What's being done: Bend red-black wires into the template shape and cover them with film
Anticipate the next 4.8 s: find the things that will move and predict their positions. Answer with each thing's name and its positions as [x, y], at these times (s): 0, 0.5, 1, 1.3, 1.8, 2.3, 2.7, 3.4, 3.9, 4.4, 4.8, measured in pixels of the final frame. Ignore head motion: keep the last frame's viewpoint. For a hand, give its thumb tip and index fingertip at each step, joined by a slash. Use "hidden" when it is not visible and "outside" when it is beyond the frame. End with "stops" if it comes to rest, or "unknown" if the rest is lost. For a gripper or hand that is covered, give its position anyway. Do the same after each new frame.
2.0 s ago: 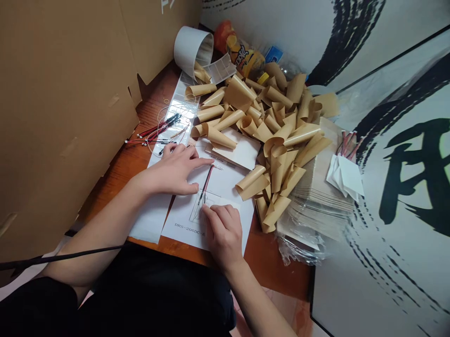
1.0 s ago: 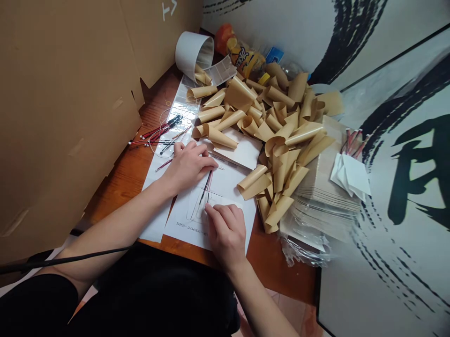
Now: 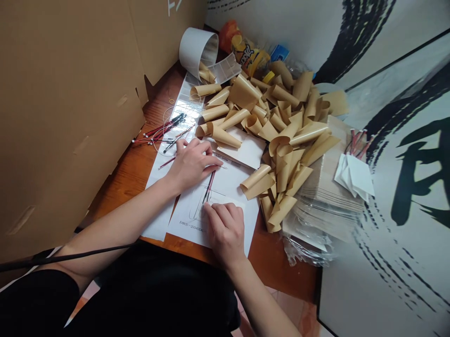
right hand: [211, 209]/[203, 205] [212, 210]/[202, 204] [210, 209]/[201, 205] [211, 207]/[204, 207] [211, 206]/[205, 208] [208, 208]/[204, 205] [212, 215]/[207, 203] [216, 197]/[209, 197] [215, 198]/[209, 198] [216, 198]/[209, 198] [213, 195]/[210, 193]

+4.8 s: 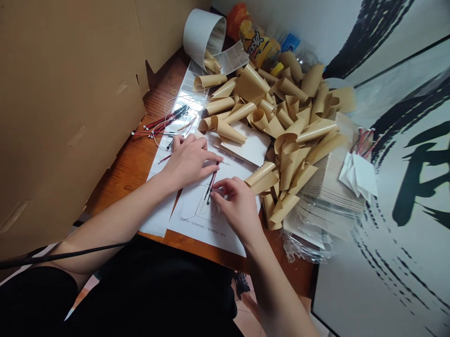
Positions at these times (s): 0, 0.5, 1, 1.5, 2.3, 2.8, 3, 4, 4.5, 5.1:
left hand: [218, 167]/[220, 161] [217, 165]/[221, 161] [217, 165]/[221, 160] [217, 164]/[221, 161] [218, 164]/[221, 161] [217, 190]/[221, 159] stops
right hand: [215, 191]/[212, 190] [214, 198]/[213, 190] [214, 200]/[215, 195] [208, 187]/[201, 189] [219, 196]/[218, 197] [223, 197]/[216, 199] [225, 197]/[217, 195] [226, 200]/[217, 201] [227, 200]/[219, 199] [230, 202]/[218, 198]

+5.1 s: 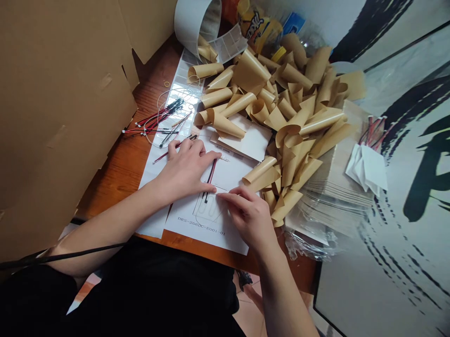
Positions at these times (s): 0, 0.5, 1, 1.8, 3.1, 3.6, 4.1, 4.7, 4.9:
right hand: [229, 200]/[216, 196] [229, 203]/[216, 197] [229, 202]/[217, 193] [232, 207]/[220, 207] [228, 208]/[222, 209] [218, 220]/[211, 219] [217, 224]/[211, 227] stops

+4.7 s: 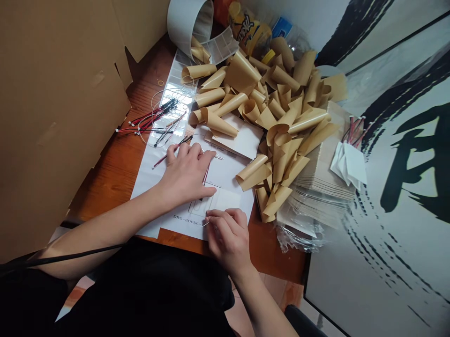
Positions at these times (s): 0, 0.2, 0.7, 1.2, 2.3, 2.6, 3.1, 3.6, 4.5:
red-black lead with thin white wire: [204, 183] [205, 183] [205, 183] [204, 189] [207, 175] [207, 177] [206, 177] [207, 176] [208, 173]
left hand: [212, 187]/[212, 155] [212, 187]/[212, 155] [212, 187]/[212, 155] [213, 170]/[215, 156] [204, 200]/[205, 206] [201, 202]/[202, 207] [199, 199]/[200, 205] [199, 199]/[200, 205] [201, 195]/[203, 198]
right hand: [210, 219]/[206, 224] [212, 218]/[209, 223] [211, 217]/[209, 218] [210, 214]/[208, 215] [219, 216]/[212, 212] [216, 220]/[208, 216] [220, 217]/[210, 214] [217, 215]/[208, 215] [216, 214]/[206, 213]

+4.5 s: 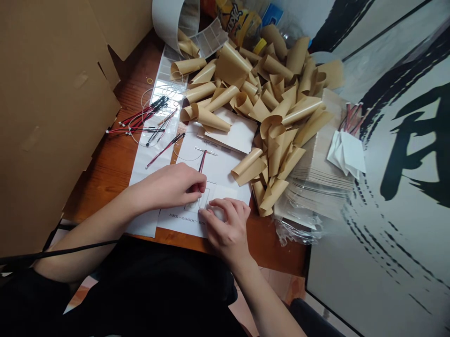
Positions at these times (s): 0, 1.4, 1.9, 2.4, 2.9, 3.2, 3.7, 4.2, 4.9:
right hand: [211, 211]/[201, 211] [221, 210]/[208, 212] [212, 208]/[201, 207] [212, 207]/[202, 206] [212, 207]/[202, 205] [212, 207]/[202, 205] [207, 213]/[197, 209] stops

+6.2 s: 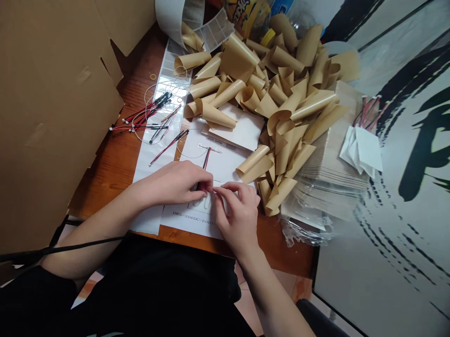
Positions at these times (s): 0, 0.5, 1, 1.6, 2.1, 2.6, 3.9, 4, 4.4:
red-black lead with thin white wire: [205, 168] [204, 181] stops
left hand: [203, 193]/[205, 195] [203, 175]/[210, 177] [203, 176]/[210, 179] [201, 187]/[210, 184] [204, 189]/[209, 183] [204, 188]/[209, 183] [206, 185]/[208, 182] stops
right hand: [217, 194]/[212, 189] [210, 192]/[201, 188] [209, 191]/[206, 190] [210, 187]/[208, 189] [211, 190]/[210, 191] [211, 189]/[209, 189] [215, 206]/[205, 196] [215, 205]/[206, 196] [215, 206]/[204, 191]

